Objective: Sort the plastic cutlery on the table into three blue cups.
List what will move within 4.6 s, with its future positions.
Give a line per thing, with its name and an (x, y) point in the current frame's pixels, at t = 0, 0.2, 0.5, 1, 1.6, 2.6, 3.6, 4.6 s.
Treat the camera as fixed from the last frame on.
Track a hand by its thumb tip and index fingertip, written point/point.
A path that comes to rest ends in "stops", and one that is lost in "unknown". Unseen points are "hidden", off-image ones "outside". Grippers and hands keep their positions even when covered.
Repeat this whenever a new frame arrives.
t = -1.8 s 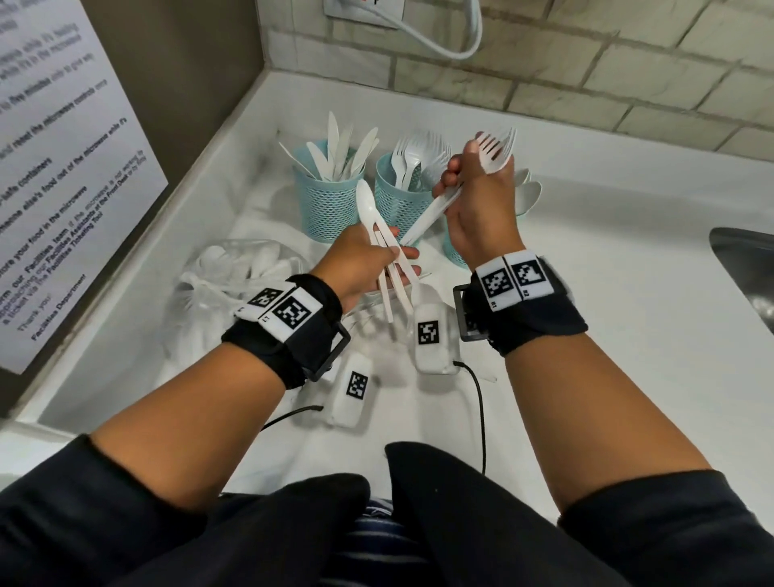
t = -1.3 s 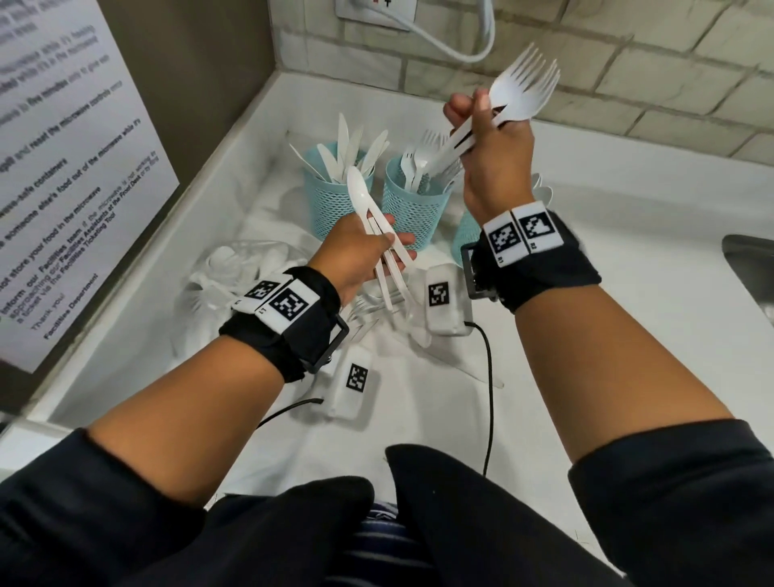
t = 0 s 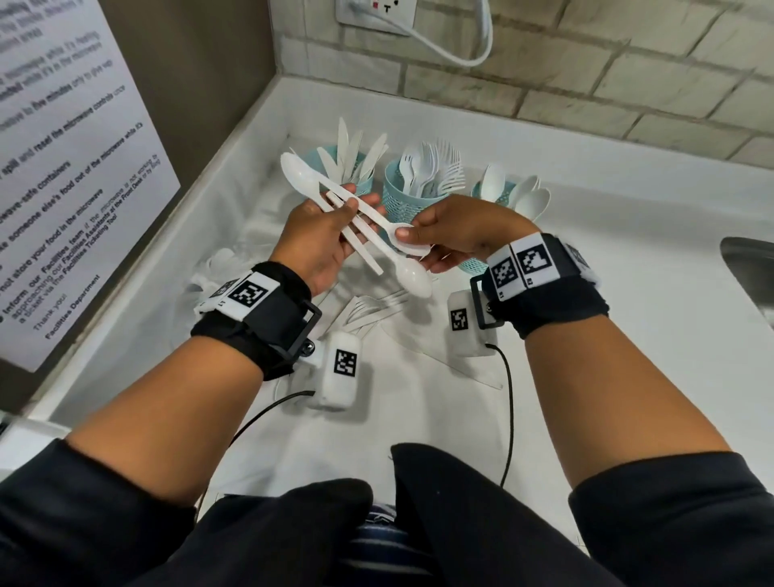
bunch of white plastic spoons: (353, 220) (351, 218) (352, 218) (335, 205) (335, 208) (408, 236) (448, 200) (540, 165)
left hand: (353, 201)/(357, 189) (344, 197)/(350, 185) (353, 198)/(362, 189) (330, 182)/(333, 176) (315, 182)/(338, 190) (394, 226)/(419, 257) (409, 259)/(423, 258) (378, 239)/(382, 249)
right hand: (392, 233)/(404, 248) (404, 221)/(410, 232) (430, 168)/(429, 171) (468, 147)/(461, 163) (421, 213)/(420, 208) (420, 165)/(403, 193) (445, 164)/(452, 152) (609, 121)/(604, 109)

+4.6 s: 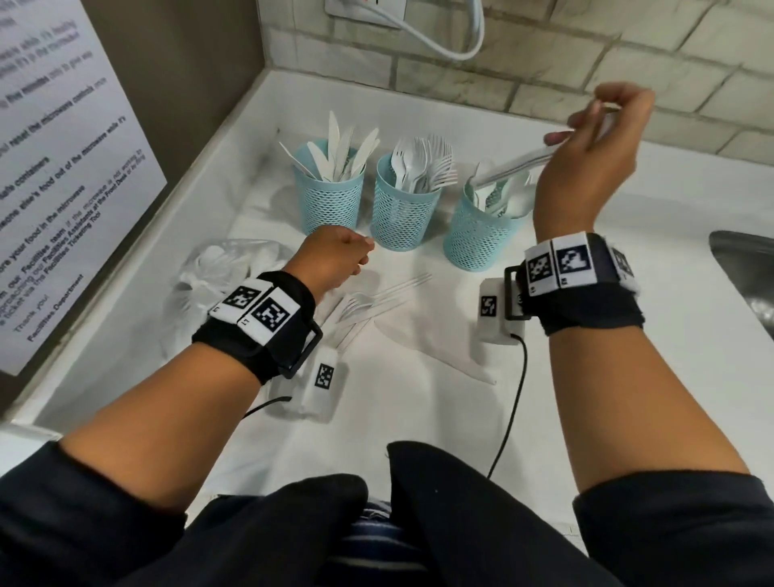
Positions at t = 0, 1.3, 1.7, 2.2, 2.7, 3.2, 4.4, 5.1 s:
bunch of mixed white plastic cutlery: (366, 305) (366, 305) (378, 328) (379, 310) (366, 313) (358, 311) (375, 311) (370, 279)
white plastic knife: (435, 351) (435, 351) (435, 351) (435, 351) (435, 351) (407, 347) (391, 353) (386, 335)
white plastic fork: hidden hidden hidden hidden hidden hidden (390, 269) (421, 238)
white plastic fork: hidden hidden hidden hidden hidden hidden (362, 311) (363, 293)
left hand: (370, 236)/(375, 245) (352, 373)/(329, 285) (343, 346)/(333, 308) (351, 319)/(331, 316) (361, 299)/(368, 302) (359, 305)/(359, 305) (385, 283)/(384, 275) (391, 275)/(393, 263)
right hand: (601, 115)/(596, 103) (412, 351)/(399, 287) (413, 329)/(428, 314) (423, 314)/(437, 311) (422, 281)/(417, 290) (379, 334)/(408, 321) (376, 287)/(391, 308) (417, 186)/(414, 190)

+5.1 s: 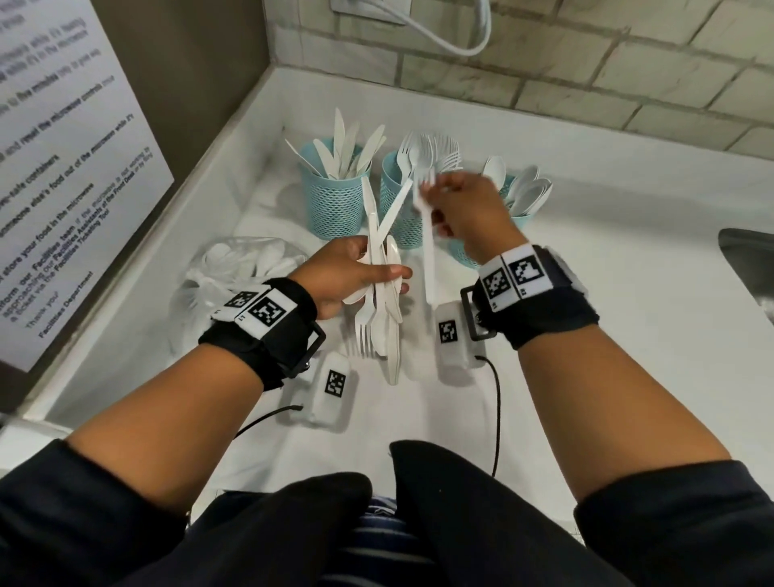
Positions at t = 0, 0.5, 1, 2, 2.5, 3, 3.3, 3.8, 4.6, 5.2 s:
bunch of mixed white plastic cutlery: (379, 276) (369, 264) (370, 259) (352, 201) (345, 217) (367, 251) (364, 235) (327, 225) (327, 233) (335, 217)
white plastic knife: (393, 333) (390, 328) (396, 322) (436, 254) (464, 241) (461, 183) (431, 178) (404, 106) (341, 137) hidden
white plastic fork: (427, 236) (443, 158) hidden hidden hidden hidden hidden hidden hidden hidden
white plastic fork: (369, 290) (362, 280) (364, 274) (358, 230) (349, 233) (371, 267) (373, 253) (336, 246) (336, 252) (343, 236)
left hand: (397, 272)/(399, 260) (387, 259)/(394, 250) (387, 251)/(395, 242) (371, 191)/(371, 184) (355, 192)/(354, 188) (381, 226)/(392, 229) (374, 214)/(384, 211) (336, 202)/(347, 201) (335, 208)/(353, 202) (340, 187)/(356, 178)
right hand: (423, 184)/(420, 187) (461, 121)/(458, 129) (403, 166)/(410, 175) (390, 219)/(403, 228) (451, 182)/(461, 188) (510, 123)/(488, 137) (457, 123)/(441, 139) (402, 82)/(401, 104) (352, 128)/(335, 118) (372, 217)/(387, 233)

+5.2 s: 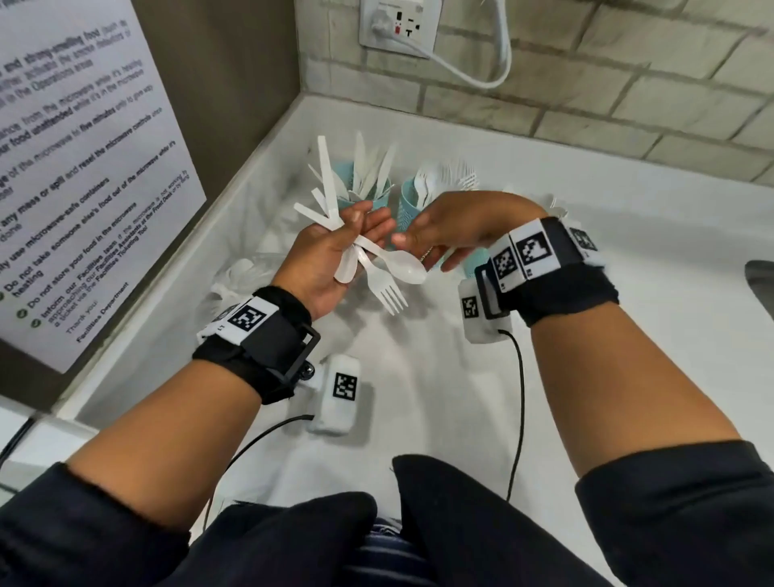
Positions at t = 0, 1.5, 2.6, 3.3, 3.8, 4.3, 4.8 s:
bunch of mixed white plastic cutlery: (353, 238) (375, 261) (371, 258) (385, 276) hidden hidden hidden
pair of white plastic spoons: (375, 248) (373, 224) (456, 240) (425, 247) (427, 244) (454, 225) (542, 206)
white plastic fork: (360, 257) (365, 291) (350, 273) (370, 294) (385, 312) (387, 294) (391, 269)
left hand: (359, 210)/(375, 202) (398, 231)/(406, 254) (392, 228)/(397, 260) (409, 254)/(418, 263) (426, 270)/(434, 278) (424, 252)/(433, 280) (391, 187)/(424, 241)
right hand: (389, 240)/(403, 255) (405, 203)/(407, 201) (430, 214)/(422, 228) (435, 205)/(416, 204) (444, 205)/(428, 208) (478, 181)/(476, 183) (589, 155)/(577, 151)

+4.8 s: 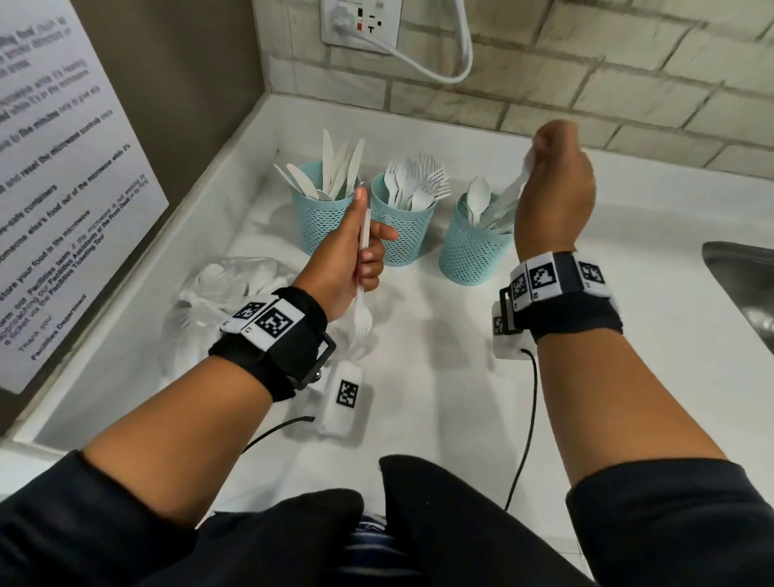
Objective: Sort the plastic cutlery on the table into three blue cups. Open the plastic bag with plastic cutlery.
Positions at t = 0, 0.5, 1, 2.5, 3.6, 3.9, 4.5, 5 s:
clear plastic bag of cutlery: (220, 300) (220, 300) (220, 300) (256, 304) (376, 313) (377, 313) (380, 305) (385, 307)
left hand: (359, 184)/(394, 237) (335, 201)/(339, 223) (354, 248)/(374, 241) (223, 259)/(226, 251) (364, 257)/(382, 222) (357, 280)/(380, 242) (374, 253)/(379, 250) (392, 254)/(371, 272)
right hand: (549, 146)/(539, 143) (458, 172)/(452, 182) (378, 261)/(377, 266) (420, 157)/(426, 110) (388, 286)/(368, 244) (370, 275)/(367, 255) (392, 278)/(393, 265) (395, 262)/(400, 257)

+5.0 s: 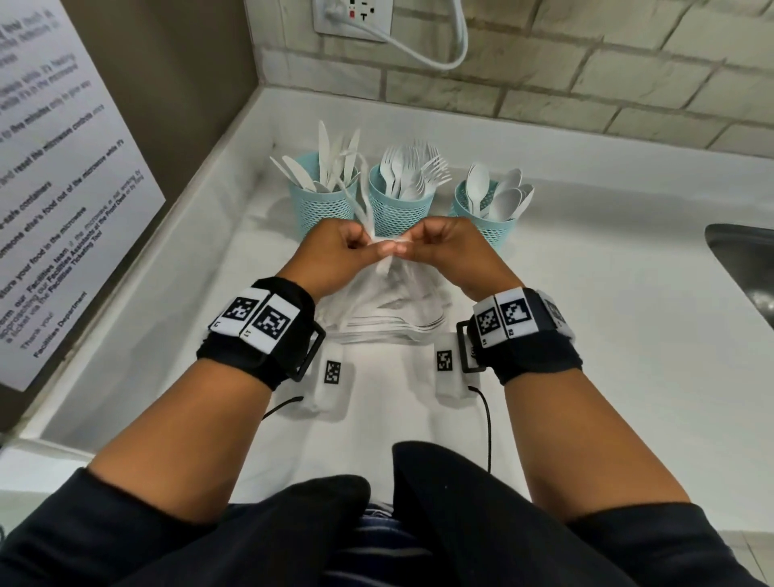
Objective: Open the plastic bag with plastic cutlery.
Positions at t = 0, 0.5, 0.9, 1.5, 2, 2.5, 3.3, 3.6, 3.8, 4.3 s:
clear plastic bag of cutlery: (385, 297) (384, 291) (383, 286) (386, 272) (384, 284) (380, 287) (378, 294) (382, 288) (381, 289) (377, 297)
left hand: (391, 244)/(370, 263) (379, 228)/(374, 240) (372, 218)/(373, 233) (354, 160)/(355, 146) (338, 133)/(360, 124) (383, 234)/(366, 238) (334, 243)/(340, 244) (327, 234)/(323, 210) (323, 251)/(327, 226) (330, 269)/(328, 244)
right hand: (394, 252)/(399, 246) (408, 233)/(413, 234) (417, 217)/(418, 231) (452, 179)/(446, 183) (384, 239)/(388, 229) (393, 228)/(412, 214) (417, 258)/(421, 249) (443, 227)/(440, 238) (435, 247)/(434, 240) (433, 260)/(437, 254)

